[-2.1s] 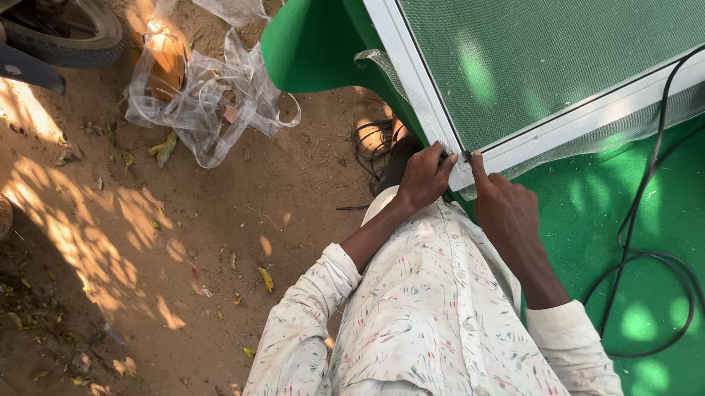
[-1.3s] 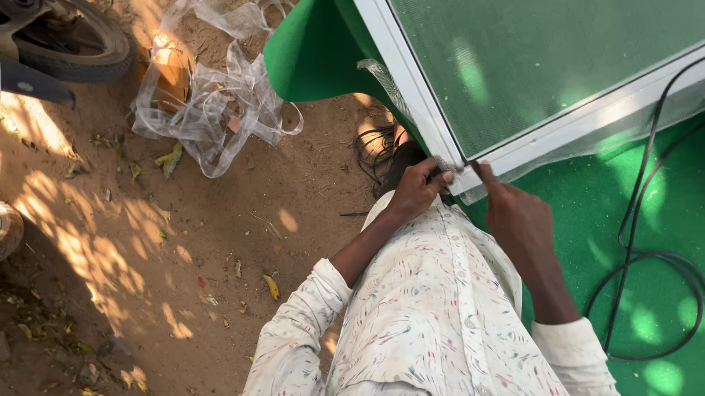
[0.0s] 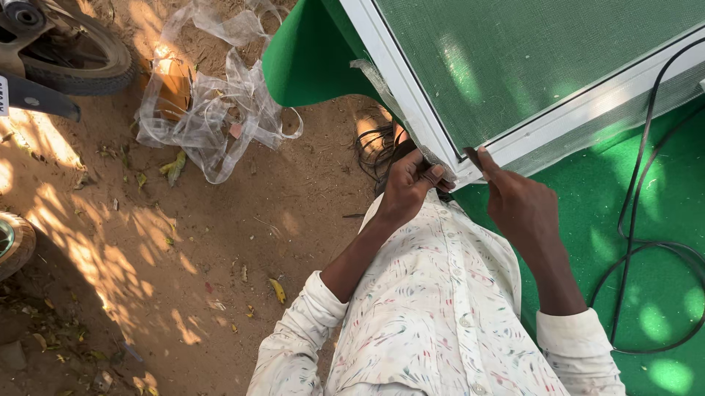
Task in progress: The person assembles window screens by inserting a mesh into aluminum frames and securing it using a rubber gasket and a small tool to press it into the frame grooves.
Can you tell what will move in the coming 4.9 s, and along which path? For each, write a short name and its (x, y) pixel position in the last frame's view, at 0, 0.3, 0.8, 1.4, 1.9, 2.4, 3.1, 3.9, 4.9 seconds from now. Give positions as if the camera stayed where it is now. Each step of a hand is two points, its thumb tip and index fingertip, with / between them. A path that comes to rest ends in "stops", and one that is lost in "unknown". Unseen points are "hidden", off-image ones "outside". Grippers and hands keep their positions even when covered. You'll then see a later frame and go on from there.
knife with dark blade and yellow band: (474, 157) (463, 150) (501, 182) (482, 173) (483, 154) (487, 151) (481, 158) (482, 151) (494, 137)
strip of excess mesh: (399, 110) (409, 120) (372, 155) (414, 159) (458, 212) stops
left hand: (441, 168)/(446, 165) (445, 158)/(449, 159) (403, 184)/(408, 191) (438, 159)/(428, 149) (445, 165)/(409, 150) (448, 167)/(414, 153) (443, 171)/(408, 154) (442, 169)/(406, 154) (457, 160)/(412, 145)
right hand: (491, 179)/(478, 150) (483, 176)/(469, 142) (516, 207)/(506, 174) (477, 177)/(477, 157) (479, 161)/(474, 155) (481, 160)/(476, 152) (476, 163)/(470, 157) (479, 155)/(470, 148) (493, 143)/(483, 139)

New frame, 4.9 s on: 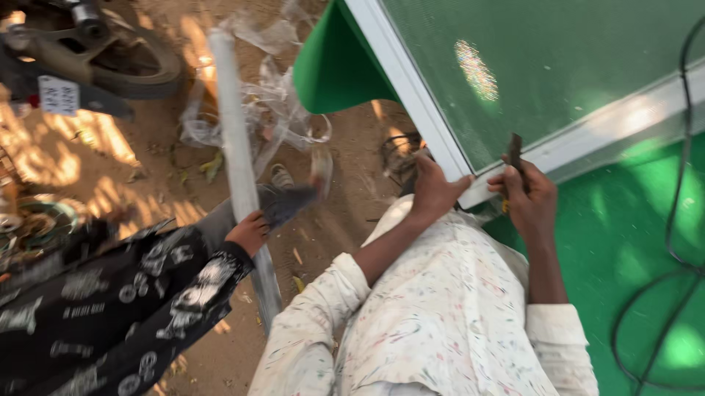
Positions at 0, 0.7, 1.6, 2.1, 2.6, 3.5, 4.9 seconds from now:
knife with dark blade and yellow band: (513, 162) (601, 183) (569, 166) (519, 160) (510, 154) (516, 151) (497, 269)
left hand: (472, 177)/(431, 153) (501, 165)/(438, 134) (503, 157)/(453, 134) (491, 157)/(448, 134) (492, 153)/(454, 134) (500, 151)/(468, 127) (486, 164)/(490, 151)
right hand: (510, 169)/(502, 160) (614, 215)/(598, 160) (560, 172)/(571, 171) (518, 163)/(511, 180) (513, 158)/(506, 179) (517, 154)/(507, 177) (495, 279)/(491, 280)

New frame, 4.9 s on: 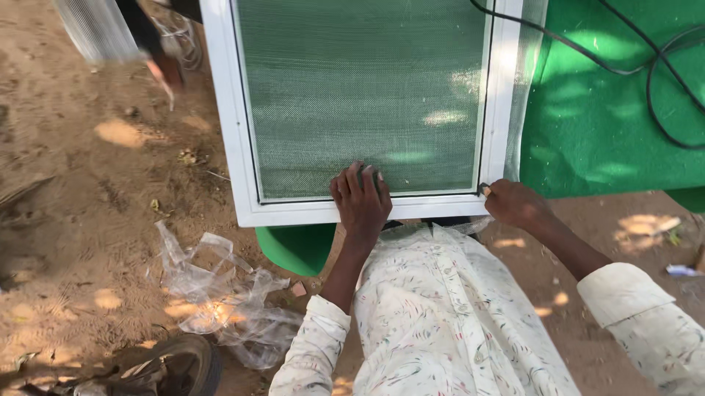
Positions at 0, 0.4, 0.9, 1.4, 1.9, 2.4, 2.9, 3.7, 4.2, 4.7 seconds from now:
knife with dark blade and yellow band: (485, 190) (485, 187) (483, 183) (481, 263) (472, 280) hidden hidden hidden hidden (532, 356)
strip of excess mesh: (471, 227) (471, 227) (471, 227) (471, 227) (471, 227) (483, 204) (500, 207) (500, 207) (500, 207) (552, 212)
left hand: (378, 175)/(369, 169) (383, 170)/(374, 163) (384, 168)/(375, 162) (384, 174)/(377, 168) (387, 178)/(377, 170) (463, 244)/(457, 232) (473, 250)/(447, 235) (463, 233)/(440, 215) (455, 220)/(438, 225) (477, 231)/(500, 198)
right hand: (493, 197)/(494, 199) (485, 199)/(492, 199) (484, 195)/(490, 194) (466, 263)/(469, 263) (462, 284)/(463, 280) (469, 286)/(465, 276) (472, 269)/(466, 258) (448, 251)/(445, 241) (467, 257)/(466, 245) (525, 321)/(540, 324)

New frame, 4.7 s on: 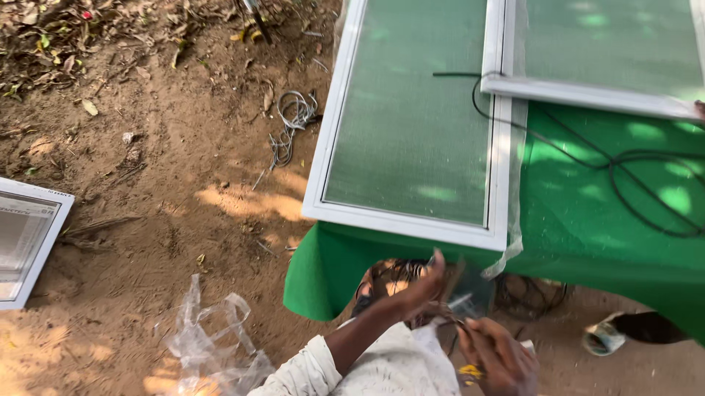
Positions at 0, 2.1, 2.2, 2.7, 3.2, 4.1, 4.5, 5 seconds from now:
knife with dark blade and yellow band: (469, 371) outside (484, 395) (473, 334) (466, 303) (436, 273) (375, 251) (292, 179)
strip of excess mesh: (493, 267) (457, 267) (456, 267) (445, 255) (435, 237) (407, 228) (410, 209) hidden
small dark tool: hidden (398, 244) (400, 248) (404, 262) (405, 263) (372, 261) (340, 233) (258, 179)
left hand: (434, 255)/(459, 263) (412, 240)/(415, 250) (414, 245)/(417, 253) (417, 261)/(416, 273) (418, 261)/(415, 272) (381, 260)/(378, 273) (347, 228)/(348, 243) (264, 171)/(268, 186)
right hand: (464, 333)/(473, 323) outside (479, 392)/outside (446, 290)/(433, 277) (461, 280)/(460, 272) (426, 255)/(425, 249) (373, 230)/(373, 230) (284, 183)/(283, 171)

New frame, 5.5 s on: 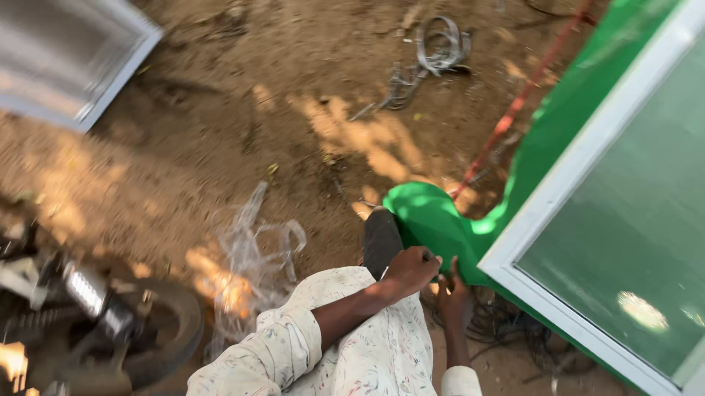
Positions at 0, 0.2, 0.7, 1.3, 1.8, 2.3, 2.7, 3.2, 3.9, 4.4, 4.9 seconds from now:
knife with dark blade and yellow band: (449, 282) (452, 272) (446, 245) (470, 168) (519, 141) (686, 119) outside outside outside outside outside
long strip of excess mesh: hidden (626, 15) (662, 39) (660, 40) (640, 65) (644, 59) (644, 59) (644, 59) outside (688, 24) (702, 16)
small dark tool: (426, 256) (452, 225) (519, 138) (558, 76) (606, 53) hidden hidden hidden hidden hidden hidden
left hand: (440, 258)/(431, 271) (465, 230)/(453, 239) (533, 142)/(513, 151) (568, 83)/(551, 87) (618, 59)/(594, 66) outside outside outside outside outside/(699, 29) outside
right hand: (441, 276)/(456, 257) (447, 268)/(459, 252) (454, 235)/(461, 233) (477, 154)/(466, 160) (527, 130)/(515, 130) (694, 112)/(689, 115) outside outside outside (702, 65)/(688, 65) outside

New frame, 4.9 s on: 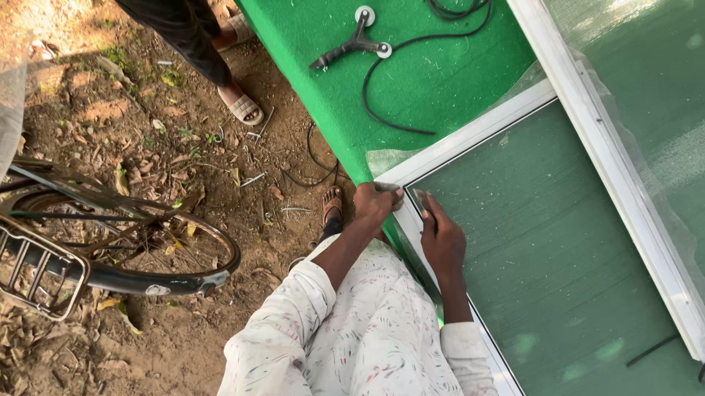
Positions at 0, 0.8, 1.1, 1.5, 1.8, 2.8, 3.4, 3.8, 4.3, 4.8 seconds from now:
knife with dark blade and yellow band: (420, 199) (412, 202) (411, 201) (410, 201) (410, 201) (410, 201) (412, 203) (410, 200) (408, 202) (407, 213)
right hand: (425, 214)/(429, 196) (419, 214)/(420, 193) (417, 214)/(418, 194) (417, 217)/(418, 195) (414, 215)/(417, 195) (414, 218)/(417, 195) (415, 218)/(419, 198) (412, 217)/(417, 195) (412, 225)/(415, 197) (420, 230)/(413, 213)

